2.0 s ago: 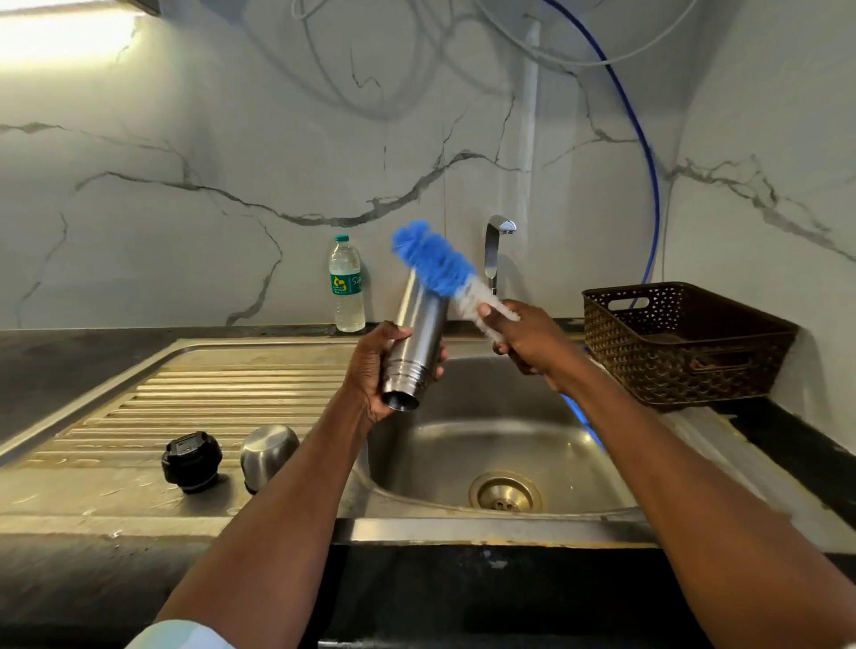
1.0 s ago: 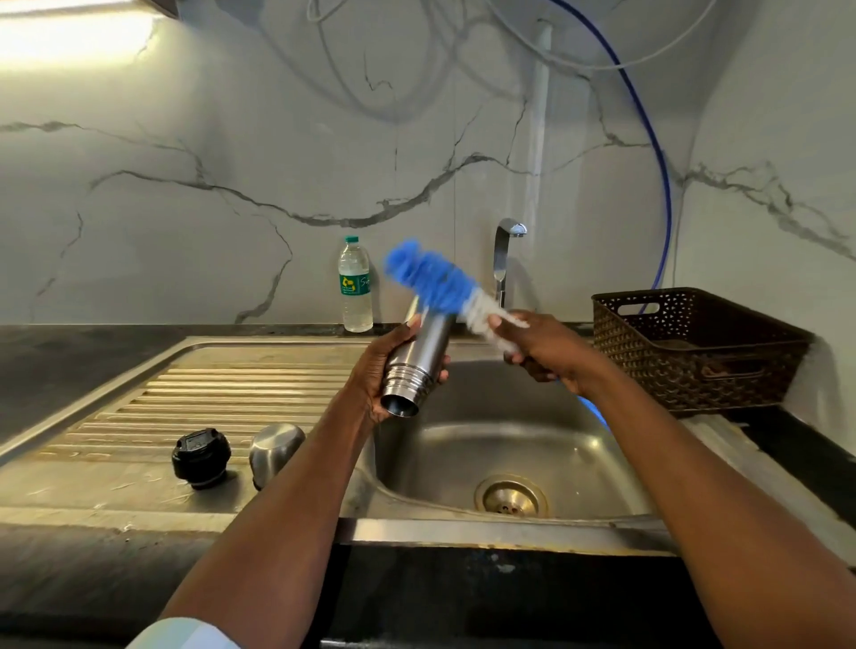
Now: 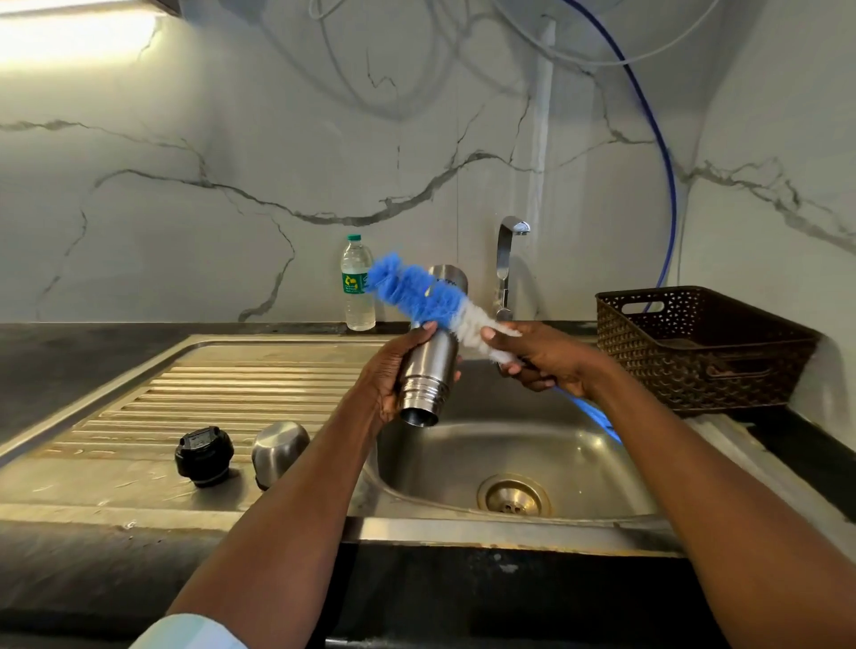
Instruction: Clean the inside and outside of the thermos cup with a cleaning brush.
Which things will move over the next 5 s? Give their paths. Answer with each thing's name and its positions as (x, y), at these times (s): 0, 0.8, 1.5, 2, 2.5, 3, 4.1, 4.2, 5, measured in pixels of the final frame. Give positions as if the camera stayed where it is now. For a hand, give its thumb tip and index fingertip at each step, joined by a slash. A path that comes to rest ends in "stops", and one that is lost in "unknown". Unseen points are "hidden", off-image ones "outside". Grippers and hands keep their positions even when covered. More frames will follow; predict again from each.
stainless steel thermos body: (433, 344) (428, 342) (513, 370) (527, 373) (507, 324) (467, 325) (475, 346) (478, 346) (459, 380)
blue and white bottle brush: (476, 327) (472, 340) (565, 388) (593, 396) (548, 328) (510, 321) (537, 296) (545, 290) (517, 326)
left hand: (449, 331)/(453, 342) (417, 323)/(446, 332) (494, 353)/(522, 360) (513, 342)/(551, 344) (489, 311)/(522, 321) (451, 314)/(491, 327) (486, 374)/(465, 345) (487, 378)/(468, 349) (483, 348)/(448, 340)
right hand: (485, 326)/(476, 335) (475, 343)/(475, 351) (578, 412)/(577, 389) (613, 428)/(613, 393) (551, 352)/(561, 326) (513, 336)/(521, 314) (539, 305)/(548, 309) (549, 295)/(555, 303) (515, 319)/(517, 338)

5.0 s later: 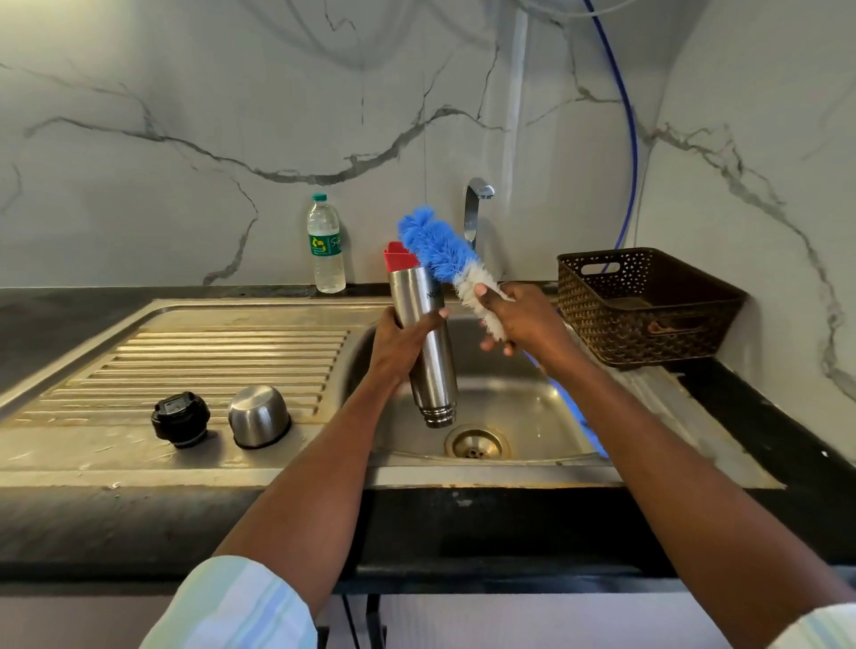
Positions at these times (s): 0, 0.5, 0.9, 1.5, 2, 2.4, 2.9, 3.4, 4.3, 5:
stainless steel thermos body: (425, 341) (412, 319) (414, 320) (421, 326) (422, 324) (419, 352) (418, 355) (419, 356) (406, 305) (368, 297)
blue and white bottle brush: (479, 290) (460, 303) (460, 306) (466, 307) (485, 302) (444, 324) (451, 318) (452, 317) (481, 320) (489, 312)
left hand: (447, 312)/(415, 303) (432, 342)/(401, 297) (435, 344)/(409, 302) (440, 348)/(412, 302) (436, 347)/(408, 300) (440, 341)/(420, 307) (442, 343)/(415, 304) (441, 337)/(411, 298) (416, 303)/(386, 288) (345, 282)/(337, 293)
right hand: (476, 284)/(478, 302) (449, 309)/(452, 272) (448, 313)/(450, 290) (454, 312)/(457, 298) (470, 307)/(472, 283) (433, 329)/(431, 303) (440, 323)/(439, 298) (441, 321)/(442, 299) (477, 309)/(470, 313) (470, 298)/(467, 289)

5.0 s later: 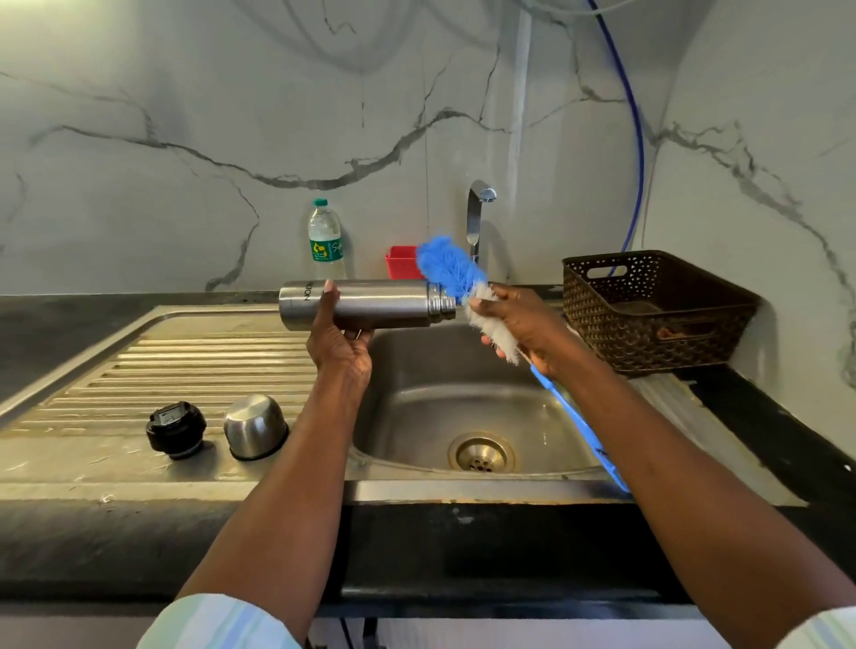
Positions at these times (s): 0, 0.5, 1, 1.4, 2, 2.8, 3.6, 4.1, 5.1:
stainless steel thermos body: (368, 304) (371, 299) (363, 304) (347, 309) (364, 300) (352, 296) (352, 291) (361, 292) (359, 296)
blue and white bottle brush: (491, 318) (483, 322) (462, 310) (456, 323) (455, 344) (449, 335) (452, 344) (444, 331) (450, 353)
left hand: (344, 288)/(336, 299) (386, 290)/(366, 293) (384, 289)/(350, 304) (368, 293)/(346, 307) (372, 286)/(368, 296) (382, 278)/(371, 291) (373, 295)/(366, 293) (383, 295)/(381, 292) (380, 288)/(375, 296)
right hand: (471, 304)/(468, 295) (469, 312)/(468, 299) (457, 319)/(455, 299) (443, 321)/(443, 324) (435, 332)/(435, 331) (427, 320)/(425, 316) (430, 330)/(431, 327) (425, 315)/(424, 309) (433, 334)/(432, 334)

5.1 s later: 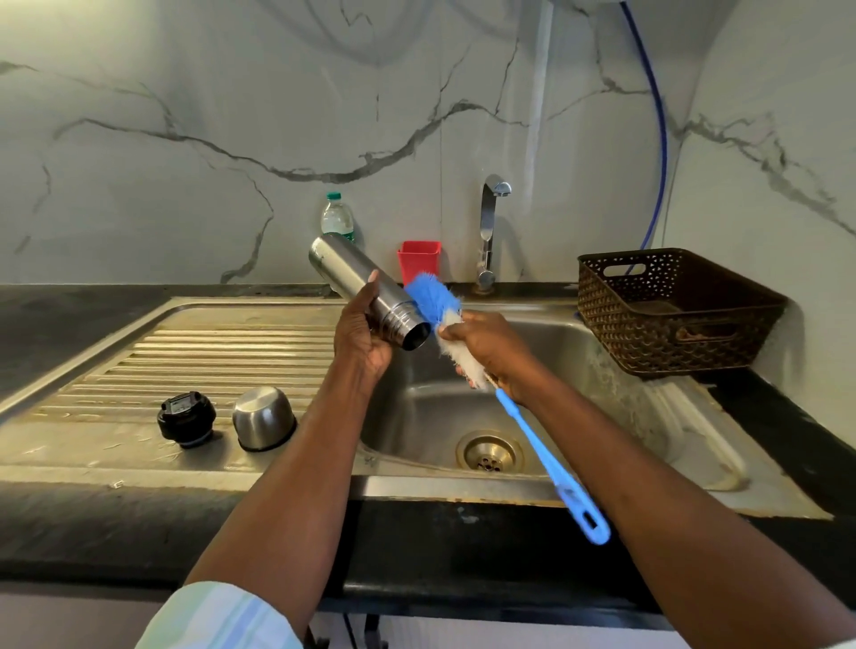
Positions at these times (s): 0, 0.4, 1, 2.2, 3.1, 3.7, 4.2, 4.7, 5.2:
stainless steel thermos body: (369, 290) (375, 301) (380, 298) (374, 284) (365, 294) (382, 303) (379, 275) (241, 269) (242, 281)
blue and white bottle brush: (460, 349) (461, 345) (459, 348) (455, 351) (458, 368) (473, 355) (465, 342) (331, 298) (326, 322)
left hand: (390, 282)/(386, 290) (403, 284)/(400, 292) (399, 281)/(404, 292) (392, 286)/(389, 290) (391, 286)/(390, 292) (413, 297)/(398, 298) (418, 295)/(381, 271) (278, 298)/(228, 269) (269, 308)/(229, 278)
right hand: (443, 330)/(442, 330) (440, 324)/(440, 325) (441, 327)/(439, 325) (436, 329)/(436, 329) (438, 343)/(440, 355) (458, 338)/(460, 346) (453, 336)/(455, 331) (326, 326)/(336, 303) (340, 330)/(339, 311)

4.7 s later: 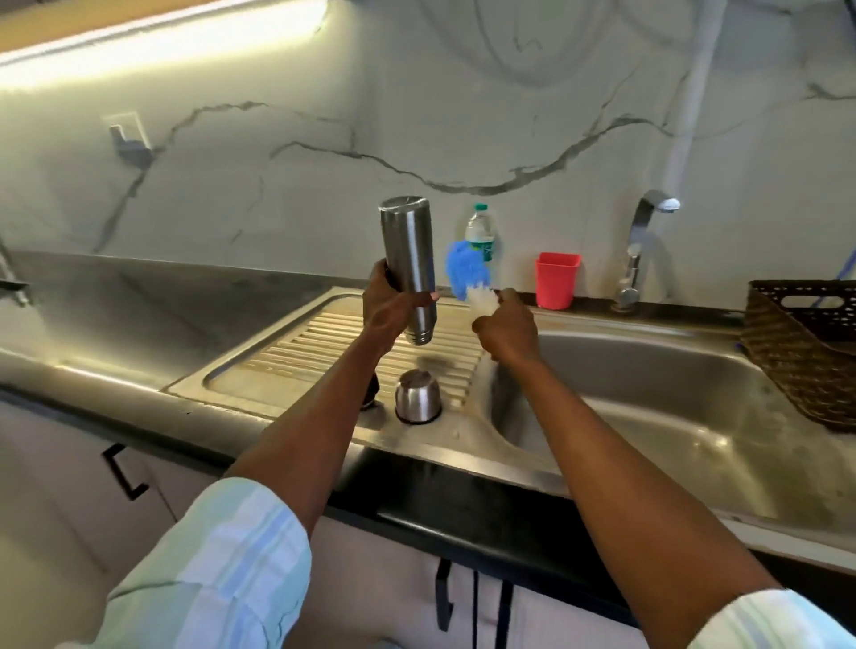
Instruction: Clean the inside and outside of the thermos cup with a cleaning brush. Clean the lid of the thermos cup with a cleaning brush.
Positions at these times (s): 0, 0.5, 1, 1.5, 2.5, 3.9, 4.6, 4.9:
blue and white bottle brush: (483, 300) (471, 322) (472, 326) (472, 322) (612, 322) (609, 351) (603, 341) (592, 333)
steel cup-shaped thermos lid: (419, 396) (419, 396) (419, 396) (419, 396) (516, 350) (563, 334) (563, 291) (559, 291)
left hand: (437, 295)/(398, 267) (424, 304)/(393, 275) (421, 305)/(392, 277) (424, 303)/(381, 279) (522, 325)/(514, 335) (572, 307)/(576, 326) (557, 288)/(566, 295) (565, 273)/(571, 285)
right hand: (476, 325)/(486, 305) (484, 330)/(483, 313) (484, 339)/(486, 322) (482, 340)/(487, 319) (601, 310)/(600, 311) (605, 355)/(608, 340) (587, 326)/(588, 337) (585, 338)/(594, 312)

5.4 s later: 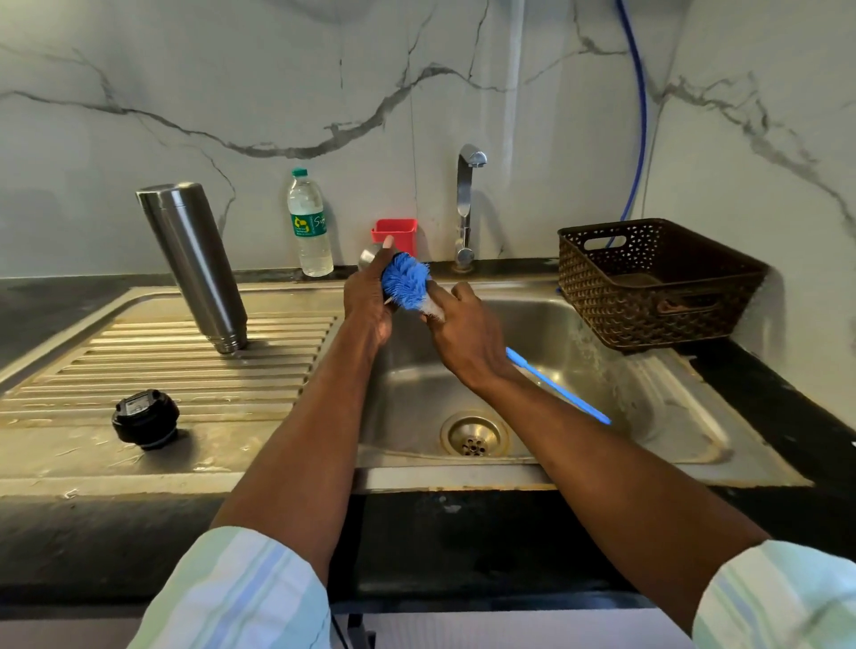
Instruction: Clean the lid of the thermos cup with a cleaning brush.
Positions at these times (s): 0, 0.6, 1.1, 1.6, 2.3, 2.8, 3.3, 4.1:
blue and white bottle brush: (429, 305) (449, 302) (438, 302) (440, 303) (446, 304) (437, 308) stops
steel cup-shaped thermos lid: (384, 270) (403, 258) (395, 266) (396, 265) (401, 267) (388, 283) (388, 280) (387, 276)
left hand: (395, 249)/(396, 260) (403, 265)/(404, 262) (406, 253)/(402, 266) (405, 264)/(407, 271) (407, 252)/(409, 271) (397, 258)/(399, 276) (400, 269)/(401, 275) (397, 262)/(401, 269)
right hand: (423, 313)/(427, 282) (431, 303)/(435, 306) (439, 313)/(439, 288) (433, 313)/(434, 296) (449, 316)/(441, 284) (451, 319)/(436, 287) (427, 320)/(427, 315) (424, 318)/(426, 312)

